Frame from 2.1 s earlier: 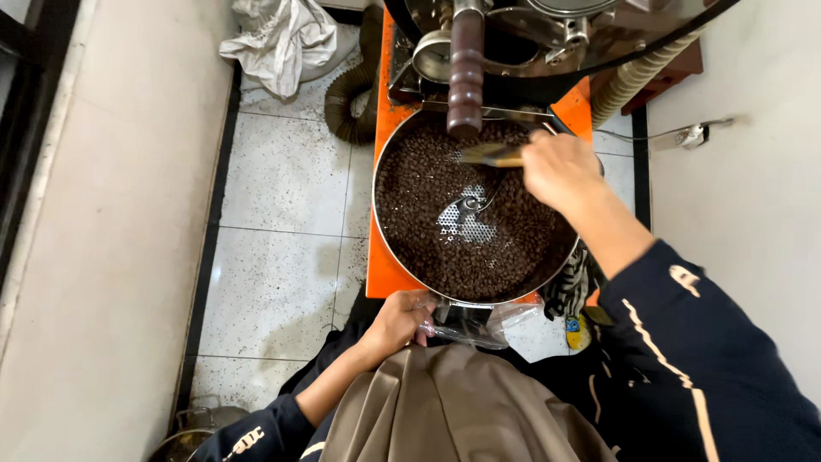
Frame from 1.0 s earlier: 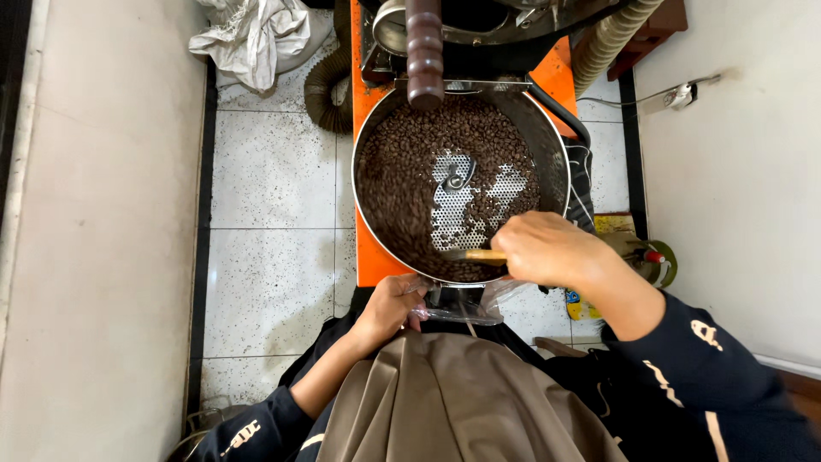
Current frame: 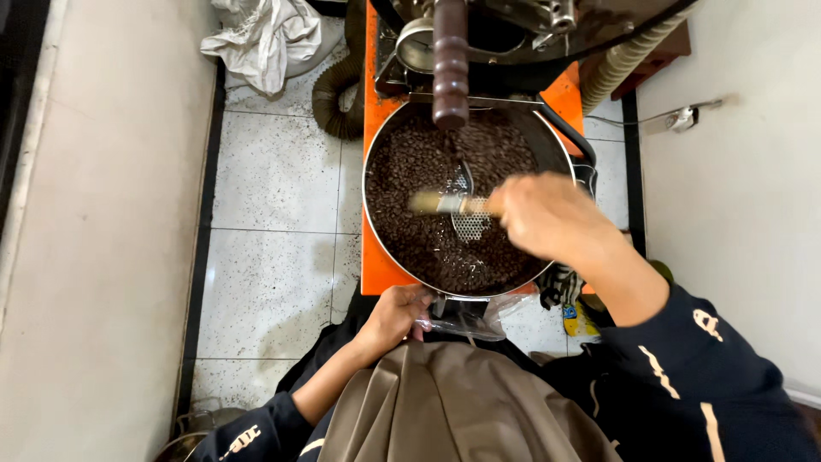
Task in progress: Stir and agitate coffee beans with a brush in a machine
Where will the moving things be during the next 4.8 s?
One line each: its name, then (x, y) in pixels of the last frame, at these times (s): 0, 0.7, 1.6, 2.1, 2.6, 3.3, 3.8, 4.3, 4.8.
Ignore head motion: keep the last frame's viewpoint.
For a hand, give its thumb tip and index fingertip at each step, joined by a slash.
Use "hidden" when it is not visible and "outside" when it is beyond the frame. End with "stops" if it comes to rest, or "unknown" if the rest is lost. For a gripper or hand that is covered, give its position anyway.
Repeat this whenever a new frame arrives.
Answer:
wooden-handled paintbrush: (462, 204) (484, 263) (423, 212) (499, 149) (513, 227) (479, 266) (423, 224) (507, 150) (511, 248)
right hand: (517, 219)/(516, 231) (517, 259)/(525, 275) (463, 211)/(448, 210) (529, 169)/(526, 165) (553, 237)/(552, 252) (534, 264)/(519, 271) (463, 221)/(443, 221) (532, 170)/(534, 171) (556, 260)/(553, 277)

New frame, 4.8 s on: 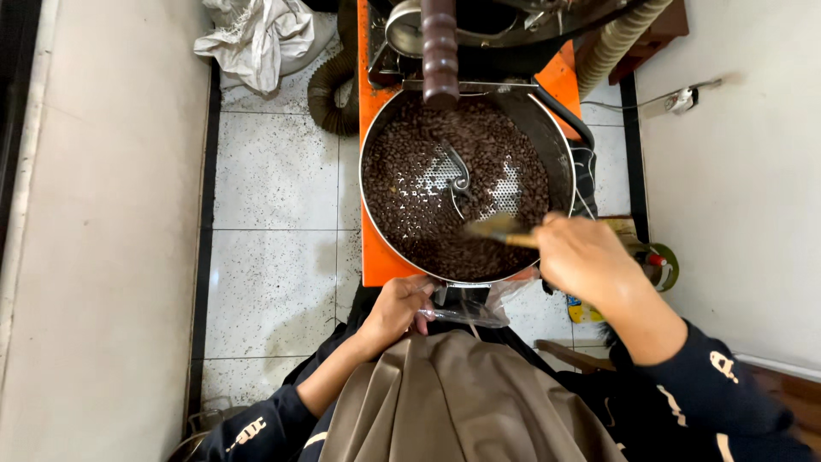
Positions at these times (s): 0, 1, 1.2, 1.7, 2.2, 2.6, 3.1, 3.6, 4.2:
wooden-handled paintbrush: (508, 235) (443, 232) (411, 194) (521, 157) (485, 257) (482, 257) (432, 223) (494, 134) (487, 262)
right hand: (553, 246)/(551, 263) (495, 229)/(467, 228) (445, 193)/(437, 192) (548, 171)/(553, 180) (535, 257)/(534, 274) (539, 254)/(535, 272) (482, 218)/(450, 204) (523, 155)/(524, 154) (540, 262)/(538, 274)

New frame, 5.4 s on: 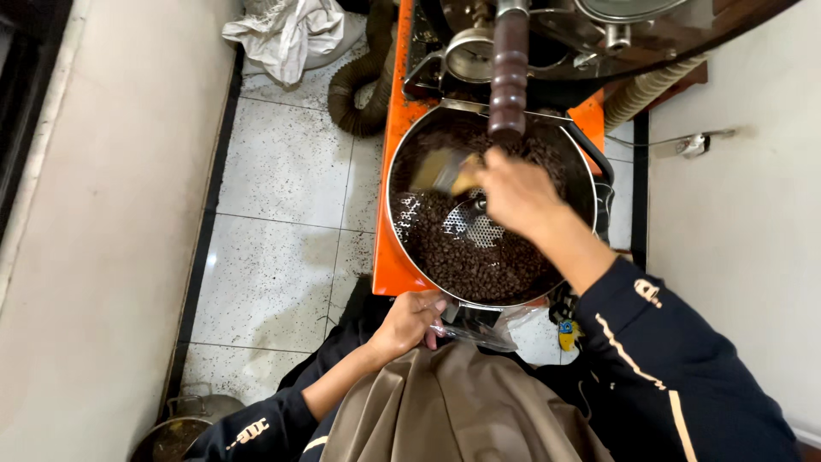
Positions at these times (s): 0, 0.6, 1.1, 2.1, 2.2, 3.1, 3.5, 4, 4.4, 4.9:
wooden-handled paintbrush: (454, 172) (549, 214) (509, 282) (485, 283) (480, 255) (553, 209) (505, 281) (503, 274) (487, 242) (464, 165)
right hand: (494, 188)/(482, 188) (587, 235)/(584, 243) (557, 289)/(545, 291) (534, 278)/(515, 277) (536, 261)/(509, 255) (586, 228)/(588, 232) (557, 286)/(538, 284) (556, 281)/(542, 283) (540, 258)/(525, 261) (499, 183)/(498, 185)

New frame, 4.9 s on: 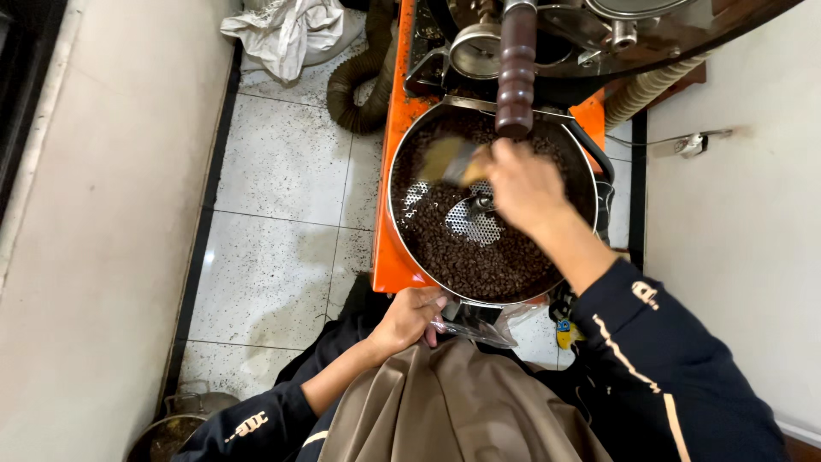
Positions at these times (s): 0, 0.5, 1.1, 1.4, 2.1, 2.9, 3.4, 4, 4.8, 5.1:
wooden-handled paintbrush: (463, 163) (552, 209) (506, 280) (503, 279) (456, 209) (524, 271) (477, 193) (553, 215) (506, 280) (502, 283)
left hand: (444, 302)/(445, 319) (440, 301)/(446, 310) (441, 304)/(448, 308) (440, 304)/(449, 304) (445, 303)/(450, 317) (446, 302)/(448, 314) (445, 302)/(453, 299) (438, 306)/(446, 306) (438, 306)/(446, 305) (440, 306)/(447, 314)
right hand: (499, 181)/(497, 183) (586, 231)/(586, 237) (558, 287)/(533, 283) (560, 283)/(540, 281) (506, 232)/(489, 227) (585, 276)/(576, 283) (531, 206)/(501, 198) (588, 238)/(590, 252) (562, 285)/(558, 305) (566, 285)/(555, 301)

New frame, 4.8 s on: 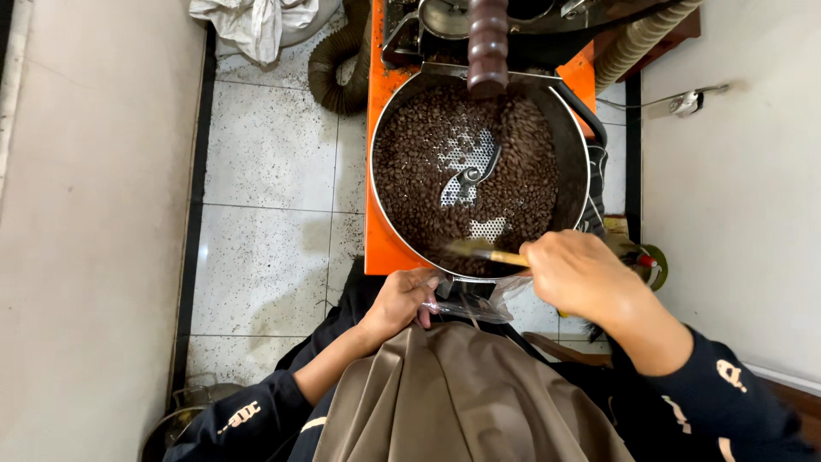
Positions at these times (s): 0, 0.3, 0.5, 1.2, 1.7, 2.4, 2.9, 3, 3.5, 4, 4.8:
wooden-handled paintbrush: (493, 254) (489, 257) (493, 240) (464, 120) (544, 190) (492, 251) (456, 221) (434, 207) (536, 137) (499, 242) (442, 219)
right hand: (549, 255)/(547, 275) (553, 254)/(544, 271) (551, 254)/(543, 264) (504, 137)/(489, 136) (579, 211)/(580, 218) (548, 254)/(542, 267) (510, 224)/(476, 219) (481, 207)/(450, 200) (573, 158)/(565, 154) (558, 247)/(539, 251) (491, 213)/(460, 211)

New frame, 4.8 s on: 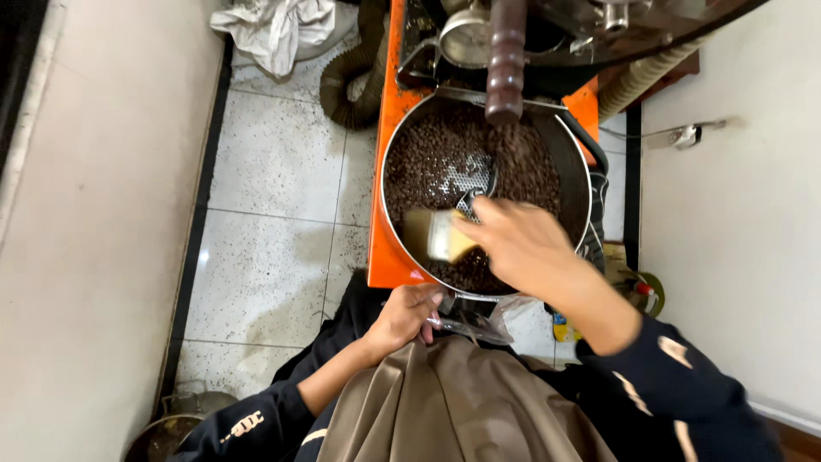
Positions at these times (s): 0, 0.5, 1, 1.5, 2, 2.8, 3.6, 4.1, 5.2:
wooden-handled paintbrush: (446, 236) (533, 158) (526, 252) (502, 251) (465, 223) (468, 151) (532, 242) (503, 270) (524, 252)
left hand: (439, 296)/(446, 303) (438, 297)/(441, 312) (434, 300)/(442, 301) (437, 297)/(445, 298) (440, 297)/(448, 306) (440, 296)/(439, 318) (434, 299)/(442, 300) (434, 297)/(441, 302) (438, 297)/(440, 312)
right hand: (494, 233)/(464, 229) (564, 175)/(559, 174) (576, 267)/(564, 270) (556, 263)/(541, 270) (513, 244)/(485, 232) (512, 172)/(496, 169) (587, 263)/(573, 270) (563, 270)/(551, 282) (588, 268)/(572, 270)

